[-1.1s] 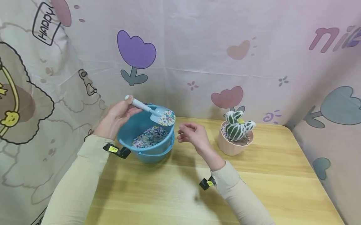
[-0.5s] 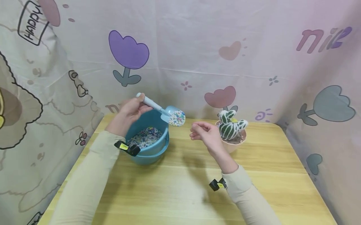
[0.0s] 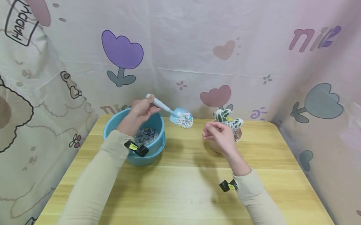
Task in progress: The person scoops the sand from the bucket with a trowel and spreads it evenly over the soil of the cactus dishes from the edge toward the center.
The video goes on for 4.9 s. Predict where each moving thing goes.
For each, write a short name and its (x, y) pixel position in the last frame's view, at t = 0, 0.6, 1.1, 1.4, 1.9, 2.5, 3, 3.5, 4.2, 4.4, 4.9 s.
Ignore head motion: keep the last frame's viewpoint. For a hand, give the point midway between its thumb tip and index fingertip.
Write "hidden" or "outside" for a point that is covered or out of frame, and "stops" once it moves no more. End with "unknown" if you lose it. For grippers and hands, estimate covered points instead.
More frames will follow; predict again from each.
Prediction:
light blue plastic trowel: (173, 113) (183, 114) (189, 116) (191, 117) (194, 119) (196, 121) (196, 121) (197, 121) (198, 120) stops
left hand: (148, 96) (161, 96) (168, 98) (171, 100) (174, 102) (176, 105) (177, 106) (176, 105) (178, 105) (179, 105) (181, 103)
right hand: (202, 126) (221, 125) (232, 128) (239, 129) (242, 129) (239, 128) (239, 128) (239, 129) (238, 130) stops

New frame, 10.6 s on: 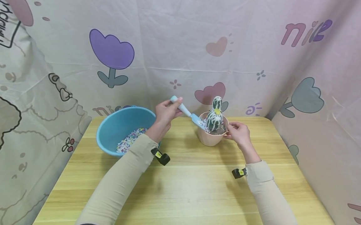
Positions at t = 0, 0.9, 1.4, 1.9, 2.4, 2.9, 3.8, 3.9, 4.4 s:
light blue plastic trowel: (192, 116) (193, 115) (190, 112) (184, 111) (168, 106) (150, 106) (122, 114) (121, 116) (118, 123)
left hand: (177, 98) (180, 96) (175, 94) (166, 92) (141, 91) (119, 93) (89, 100) (88, 101) (90, 108)
right hand: (226, 126) (225, 125) (226, 126) (227, 125) (213, 126) (203, 128) (172, 122) (169, 122) (157, 124)

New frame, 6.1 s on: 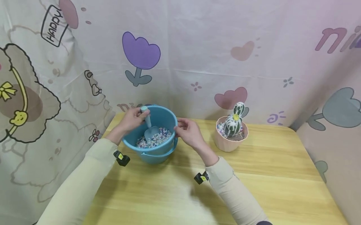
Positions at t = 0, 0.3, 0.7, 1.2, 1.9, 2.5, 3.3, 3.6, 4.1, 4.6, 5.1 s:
light blue plastic trowel: (150, 127) (149, 127) (151, 127) (152, 127) (151, 130) (152, 130) (153, 130) (153, 128) (149, 124) (149, 121) (155, 117)
left hand: (144, 114) (143, 110) (148, 109) (148, 112) (148, 114) (147, 113) (144, 112) (140, 108) (131, 102) (129, 102) (134, 98)
right hand: (171, 124) (170, 124) (170, 124) (170, 124) (171, 123) (171, 125) (172, 125) (172, 125) (172, 125) (173, 126) (185, 130)

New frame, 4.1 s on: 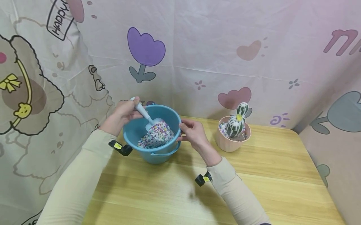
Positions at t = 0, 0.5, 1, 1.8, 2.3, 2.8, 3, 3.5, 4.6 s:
light blue plastic trowel: (151, 121) (151, 118) (157, 115) (178, 112) (189, 112) (197, 114) (200, 116) (204, 116) (209, 116)
left hand: (134, 99) (133, 98) (137, 94) (158, 90) (170, 91) (178, 93) (181, 95) (182, 97) (188, 99)
right hand: (174, 123) (175, 124) (187, 128) (221, 136) (238, 134) (248, 129) stops

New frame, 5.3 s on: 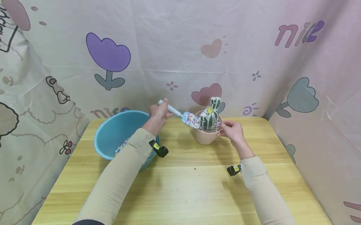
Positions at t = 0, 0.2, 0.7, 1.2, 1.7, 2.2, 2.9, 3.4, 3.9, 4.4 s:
right hand: (219, 124) (219, 124) (217, 125) (216, 125) (217, 122) (216, 123) (215, 121) stops

